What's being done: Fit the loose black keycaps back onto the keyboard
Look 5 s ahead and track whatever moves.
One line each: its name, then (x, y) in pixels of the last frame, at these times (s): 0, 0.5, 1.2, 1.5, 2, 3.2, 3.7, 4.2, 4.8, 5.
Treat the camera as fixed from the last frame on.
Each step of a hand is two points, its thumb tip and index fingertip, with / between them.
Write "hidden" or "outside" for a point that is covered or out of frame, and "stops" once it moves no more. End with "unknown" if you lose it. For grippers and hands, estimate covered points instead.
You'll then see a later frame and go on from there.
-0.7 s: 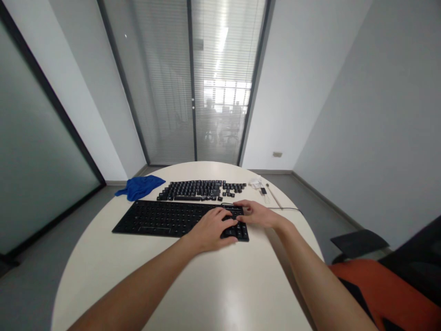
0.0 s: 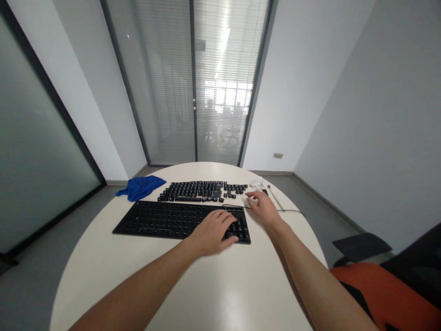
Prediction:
black keycap: (241, 192) (241, 192) (243, 193) (248, 198) (244, 204) (233, 220) (233, 222) (233, 221) hidden hidden
left hand: (237, 239)/(238, 222) (237, 238)/(239, 223) (237, 238)/(239, 223) (237, 238)/(240, 223) (236, 238)/(239, 223) (225, 221)/(229, 220) (228, 223)/(230, 220) (226, 221)/(230, 219) (233, 234)/(237, 226) (235, 245)/(237, 226)
right hand: (249, 199)/(246, 196) (247, 199)/(246, 191) (245, 198)/(243, 191) (247, 199)/(246, 197) (242, 205)/(241, 205) (233, 221)/(235, 224) (233, 225)/(232, 225) (235, 225)/(232, 225) (241, 212)/(236, 205) (243, 211)/(236, 210)

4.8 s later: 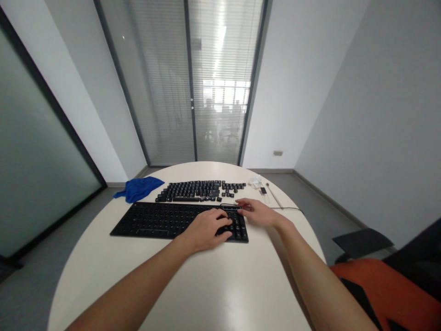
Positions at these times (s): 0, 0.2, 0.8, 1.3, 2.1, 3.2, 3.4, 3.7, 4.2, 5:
black keycap: (236, 191) (236, 191) (236, 191) (236, 191) (238, 195) (222, 209) (221, 210) (222, 212) (224, 211) (227, 218)
left hand: (230, 233)/(235, 225) (233, 243)/(234, 225) (231, 240)/(233, 227) (228, 225)/(228, 217) (220, 217)/(225, 213) (219, 213)/(222, 207) (220, 214)/(223, 208) (219, 213)/(221, 211) (221, 216)/(223, 212) (226, 221)/(229, 218)
right hand: (239, 211)/(235, 203) (241, 209)/(234, 208) (242, 201)/(240, 202) (243, 199)/(239, 190) (241, 198)/(237, 193) (225, 209)/(224, 209) (224, 209)/(224, 211) (224, 216)/(222, 211) (227, 211)/(226, 213) (230, 207)/(229, 210)

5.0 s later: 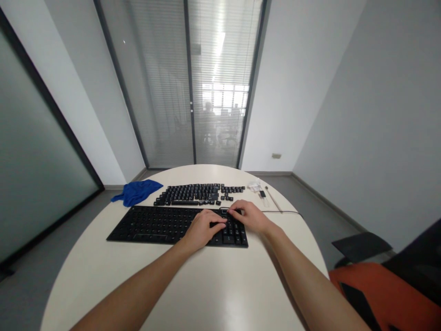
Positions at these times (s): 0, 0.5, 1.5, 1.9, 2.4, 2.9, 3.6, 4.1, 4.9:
black keycap: (241, 191) (241, 191) (241, 191) (241, 191) (241, 191) (241, 191) (241, 192) (245, 197) (234, 213)
left hand: (225, 225)/(228, 222) (224, 226)/(227, 225) (222, 222)/(221, 212) (223, 223)/(221, 209) (221, 224)/(221, 212) (221, 224)/(221, 213) stops
right hand: (230, 211)/(228, 214) (229, 211)/(229, 214) (226, 223)/(225, 205) (227, 225)/(226, 201) (227, 225)/(225, 204) (245, 202)/(246, 192) (243, 201)/(244, 188) (245, 200)/(244, 195) (234, 217)/(235, 215)

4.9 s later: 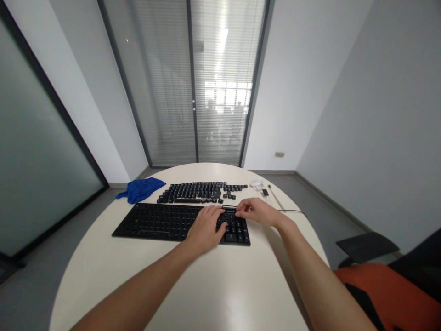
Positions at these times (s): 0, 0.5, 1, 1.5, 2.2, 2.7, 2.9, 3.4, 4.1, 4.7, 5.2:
left hand: (224, 223)/(226, 213) (224, 223)/(226, 213) (224, 223)/(227, 214) (229, 230)/(236, 221) (234, 234)/(239, 222) (234, 235)/(238, 221) (234, 234)/(237, 221) (234, 234)/(237, 220) (234, 238)/(239, 221) (237, 242)/(238, 221) unknown
right hand: (237, 215)/(237, 214) (235, 219)/(235, 217) (239, 222)/(235, 218) (238, 216)/(236, 220) (236, 216)/(238, 220) (239, 217)/(240, 220) (239, 217)/(239, 220) (240, 219)/(240, 222) (239, 214)/(235, 207) (238, 218)/(235, 211) (245, 200)/(244, 191)

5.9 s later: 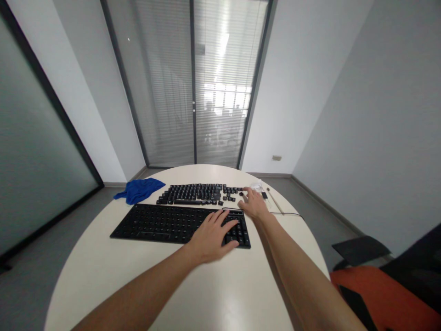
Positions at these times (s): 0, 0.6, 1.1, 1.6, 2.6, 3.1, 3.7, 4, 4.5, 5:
black keycap: (241, 194) (245, 202) (236, 212) (232, 213) (232, 217) (233, 217) (234, 221) (234, 217) hidden hidden
left hand: (237, 243)/(238, 221) (234, 236)/(236, 218) (225, 225)/(229, 212) (224, 226)/(230, 214) (225, 227)/(230, 215) (225, 227)/(230, 220) (225, 226)/(230, 220) (225, 227)/(231, 219) (231, 233)/(233, 223) (234, 241)/(233, 226)
right hand: (241, 201)/(243, 189) (244, 203)/(243, 201) (236, 214)/(233, 212) (233, 215)/(231, 218) (234, 219)/(229, 219) (234, 220)/(233, 221) (234, 223)/(235, 224) (235, 216)/(233, 216) (233, 219)/(230, 210) (234, 222)/(229, 211)

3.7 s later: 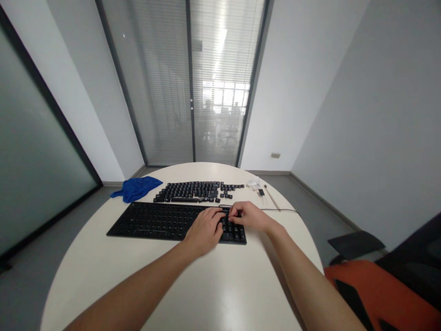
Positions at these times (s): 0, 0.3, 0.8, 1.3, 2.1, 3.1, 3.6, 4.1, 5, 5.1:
black keycap: (233, 188) (233, 188) (233, 188) (233, 188) (233, 188) (234, 191) (239, 201) (225, 209) (222, 214) (222, 214)
left hand: (221, 223)/(226, 216) (221, 224)/(227, 215) (227, 229)/(229, 220) (229, 237)/(229, 222) (228, 234)/(227, 217) (228, 234)/(227, 217) (225, 229)/(227, 217) (216, 218)/(220, 211) stops
right hand: (230, 219)/(231, 220) (231, 212)/(229, 213) (229, 215)/(227, 207) (230, 218)/(225, 208) (239, 200)/(237, 191) (238, 197)/(235, 188) (241, 201)/(239, 200) (227, 211)/(223, 210) (223, 216)/(221, 217) (224, 216)/(221, 217)

